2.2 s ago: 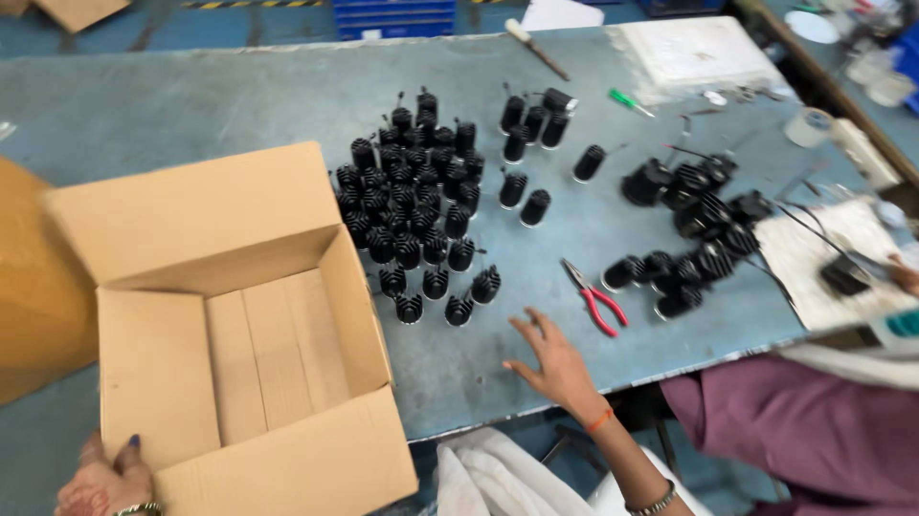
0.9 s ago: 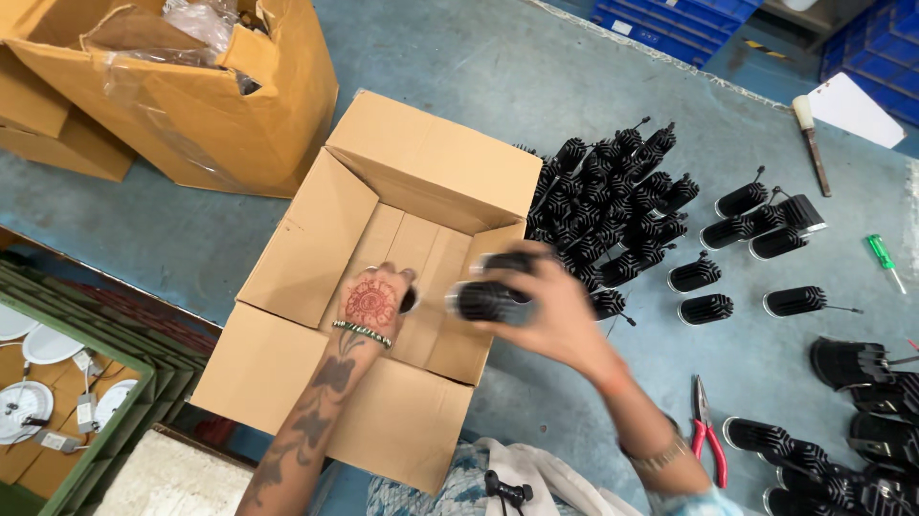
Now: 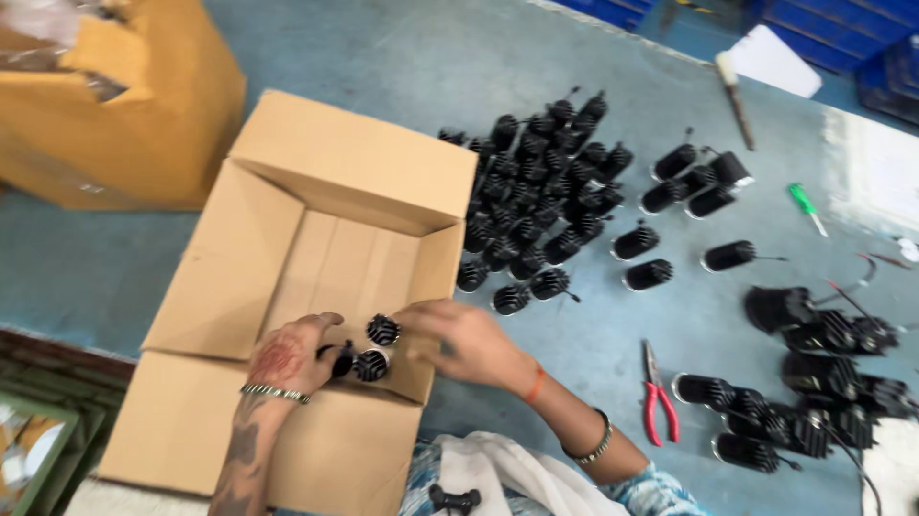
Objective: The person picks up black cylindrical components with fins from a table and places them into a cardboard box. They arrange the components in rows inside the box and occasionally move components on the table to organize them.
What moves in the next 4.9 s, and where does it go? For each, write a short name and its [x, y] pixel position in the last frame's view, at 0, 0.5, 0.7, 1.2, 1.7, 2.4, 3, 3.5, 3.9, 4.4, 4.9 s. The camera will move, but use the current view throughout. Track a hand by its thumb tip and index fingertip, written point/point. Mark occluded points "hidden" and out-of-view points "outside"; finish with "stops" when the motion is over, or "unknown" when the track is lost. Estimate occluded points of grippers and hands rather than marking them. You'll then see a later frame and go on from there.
pair of black finned cylinders: [472, 272] [472, 272] [480, 247] [488, 254] [493, 260] [496, 264] [413, 265] [297, 324] [283, 343] stops
bunch of three black finned cylinders: [531, 291] [531, 291] [531, 290] [524, 283] [541, 290] [538, 291] [520, 274] [359, 277] [376, 287] [388, 271] [377, 294]
left hand: [338, 351]/[339, 318] [470, 291]/[489, 261] [482, 274]/[492, 258] [481, 255]/[510, 236] [485, 250]/[496, 239] [482, 256]/[493, 250] [392, 236]/[410, 226] [279, 294]/[288, 283] [258, 332]/[267, 320] [364, 277]/[373, 240] [341, 319]/[350, 290]
right hand: [423, 351]/[404, 315] [516, 302]/[557, 258] [519, 283]/[548, 266] [525, 284]/[538, 269] [542, 288]/[553, 275] [544, 288]/[554, 283] [527, 246]/[540, 234] [350, 261]/[355, 247] [394, 288]/[390, 271] [391, 283]/[388, 230] [396, 312]/[368, 269]

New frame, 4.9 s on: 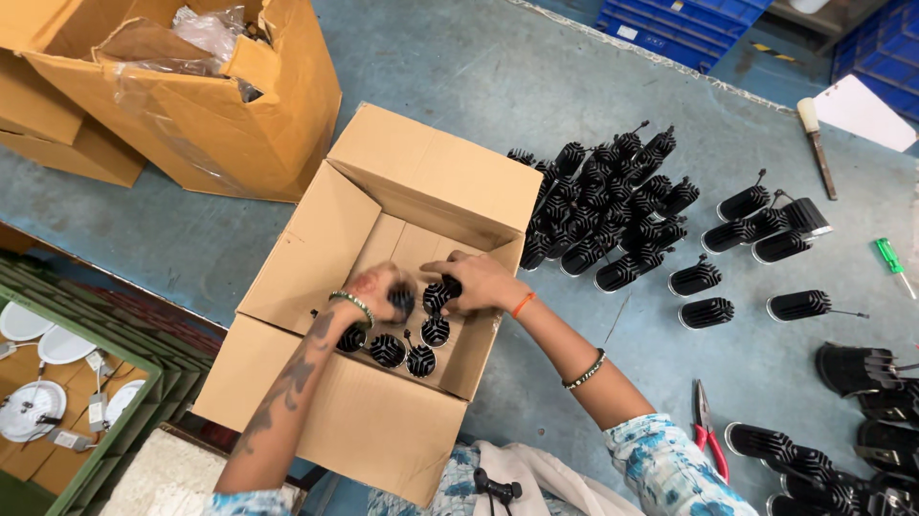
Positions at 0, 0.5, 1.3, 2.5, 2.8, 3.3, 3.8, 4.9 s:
open cardboard box: [383, 294] [383, 294] [392, 287] [369, 284] [387, 293] [400, 305] stops
bunch of three black finned cylinders: [432, 295] [424, 309] [419, 329] [421, 324] [421, 324] [458, 324] [428, 331] [442, 324]
left hand: [397, 313]/[409, 288] [385, 310]/[403, 302] [310, 266]/[290, 223] [264, 230]/[248, 206] [370, 290]/[366, 262] [445, 324]/[445, 300] [354, 301]/[340, 242] [436, 301]/[427, 281]
right hand: [449, 313]/[429, 270] [449, 325]/[423, 295] [427, 356]/[420, 304] [468, 305]/[463, 287] [483, 274]/[487, 270] [487, 303]/[487, 295] [486, 322]/[475, 314] [463, 328]/[467, 317]

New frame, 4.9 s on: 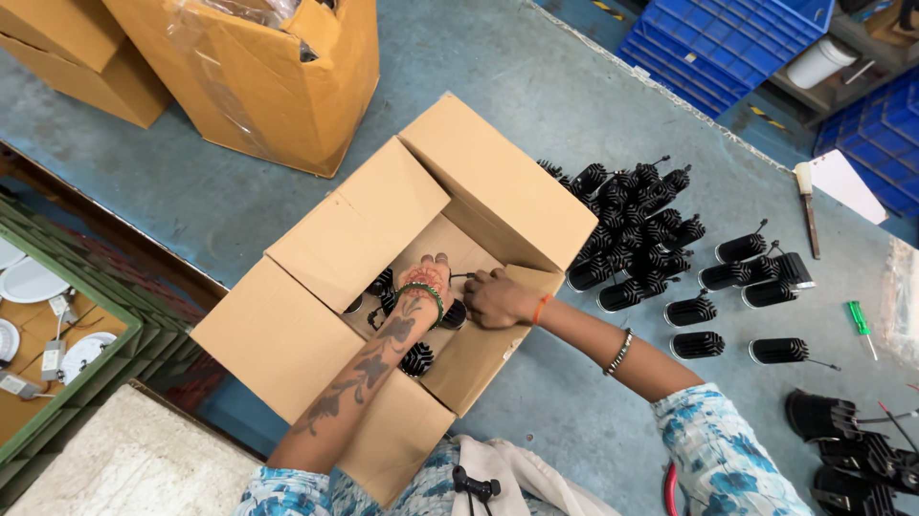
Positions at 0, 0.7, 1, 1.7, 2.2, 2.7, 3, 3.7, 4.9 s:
open cardboard box: [402, 287] [414, 295] [421, 295] [441, 299] [449, 295] [408, 300] [402, 299] [408, 298] [380, 305]
bunch of three black finned cylinders: [445, 311] [444, 305] [448, 301] [418, 312] [418, 312] [418, 312] [418, 312] [418, 312] [407, 304]
left hand: [443, 287]/[437, 266] [454, 288]/[450, 264] [477, 287]/[455, 260] [460, 264]/[468, 251] [395, 199]/[368, 149] [325, 225]/[293, 216] [302, 213]/[278, 191] [369, 388]/[311, 349] [352, 326]/[336, 280]
right hand: [469, 317]/[472, 307] [552, 374]/[547, 354] [556, 410]/[545, 367] [524, 401]/[519, 388] [524, 406]/[519, 397] [507, 387]/[501, 376] [503, 390]/[494, 371] [500, 260]/[500, 219] [415, 326]/[398, 264]

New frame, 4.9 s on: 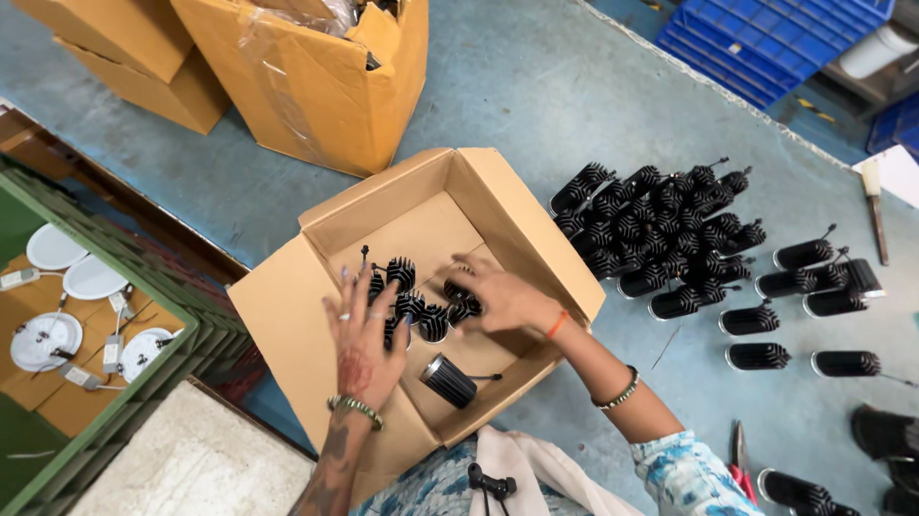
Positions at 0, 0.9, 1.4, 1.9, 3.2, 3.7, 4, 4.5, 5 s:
open cardboard box: [428, 308] [430, 289] [426, 275] stops
pair of black finned cylinders: [821, 500] [821, 500] [821, 500] [821, 500] outside [753, 376] [531, 355] [451, 351] [461, 388]
pair of black finned cylinders: outside outside outside outside outside [870, 429] [647, 316] [510, 328] [485, 358]
left hand: [402, 328]/[387, 283] [397, 305]/[404, 291] unknown
right hand: [462, 330]/[445, 268] [456, 390]/[456, 377] [445, 366]/[430, 334] [868, 460]/[918, 468] outside [915, 413]/outside [668, 306]/[679, 297] [515, 329]/[525, 318] [485, 361]/[475, 331]

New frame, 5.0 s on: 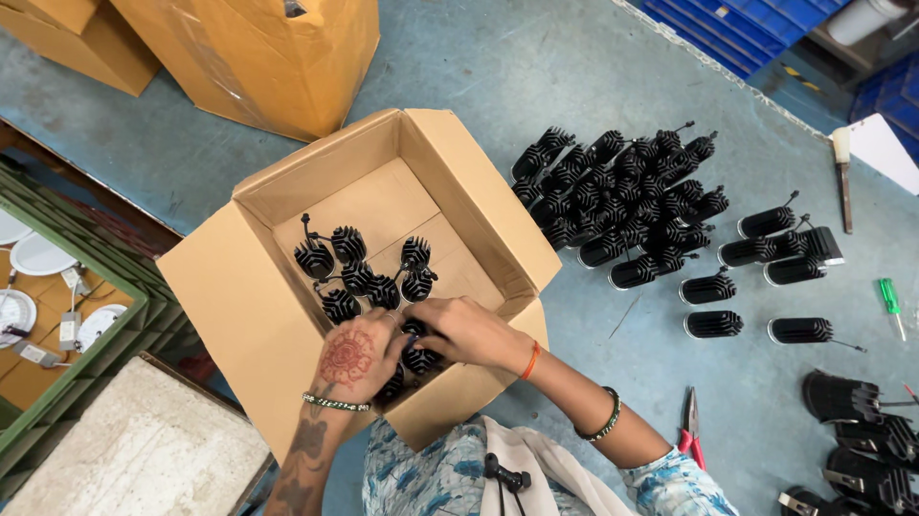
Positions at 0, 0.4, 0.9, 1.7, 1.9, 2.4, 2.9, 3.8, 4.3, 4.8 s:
pair of black finned cylinders: [421, 344] [429, 327] stops
bunch of black finned cylinders: hidden [558, 216] [558, 216] [564, 220] [562, 220] [560, 236] [631, 209] [357, 112] [375, 172] [392, 195]
bunch of black finned cylinders: hidden [618, 248] [618, 248] [613, 255] [611, 254] [615, 262] [643, 304] [668, 339] [467, 276] [460, 268]
left hand: [404, 338]/[397, 324] [421, 324]/[420, 309] [598, 245]/[597, 191] [602, 202]/[602, 190] [607, 200]/[599, 192] [609, 212]/[595, 209] [698, 163]/[676, 164] [418, 15]/[385, 26] [400, 129]/[379, 129] [411, 179]/[396, 174]
right hand: [421, 347]/[410, 316] [539, 301]/[538, 284] [647, 247]/[707, 210] [634, 210]/[647, 214] [629, 210]/[644, 217] [655, 223]/[665, 242] [694, 273]/[699, 292] [743, 310]/[772, 347] [463, 255]/[497, 264] [441, 253]/[466, 248]

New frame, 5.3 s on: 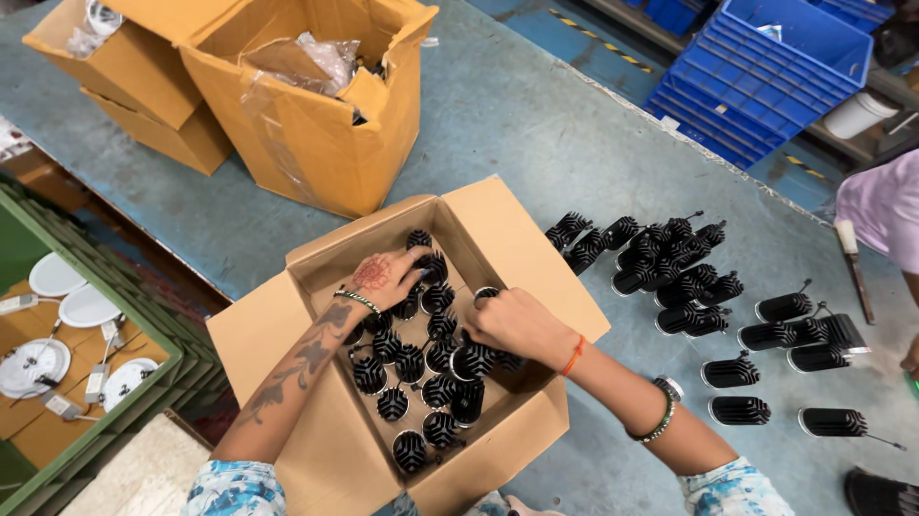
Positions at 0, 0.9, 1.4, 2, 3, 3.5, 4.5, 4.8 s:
left hand: [423, 274]/[429, 253] [496, 387]/[464, 327] [482, 388]/[450, 336] [468, 379]/[457, 342] [344, 316]/[346, 298] [374, 284]/[384, 255] [376, 306]/[377, 283] [337, 327]/[352, 299]
right hand: [470, 329]/[491, 324] [473, 344]/[487, 328] [457, 353]/[468, 337] [470, 304]/[485, 305] [549, 406]/[550, 396] [478, 403]/[484, 402] [482, 401]/[492, 408] [483, 401]/[492, 407]

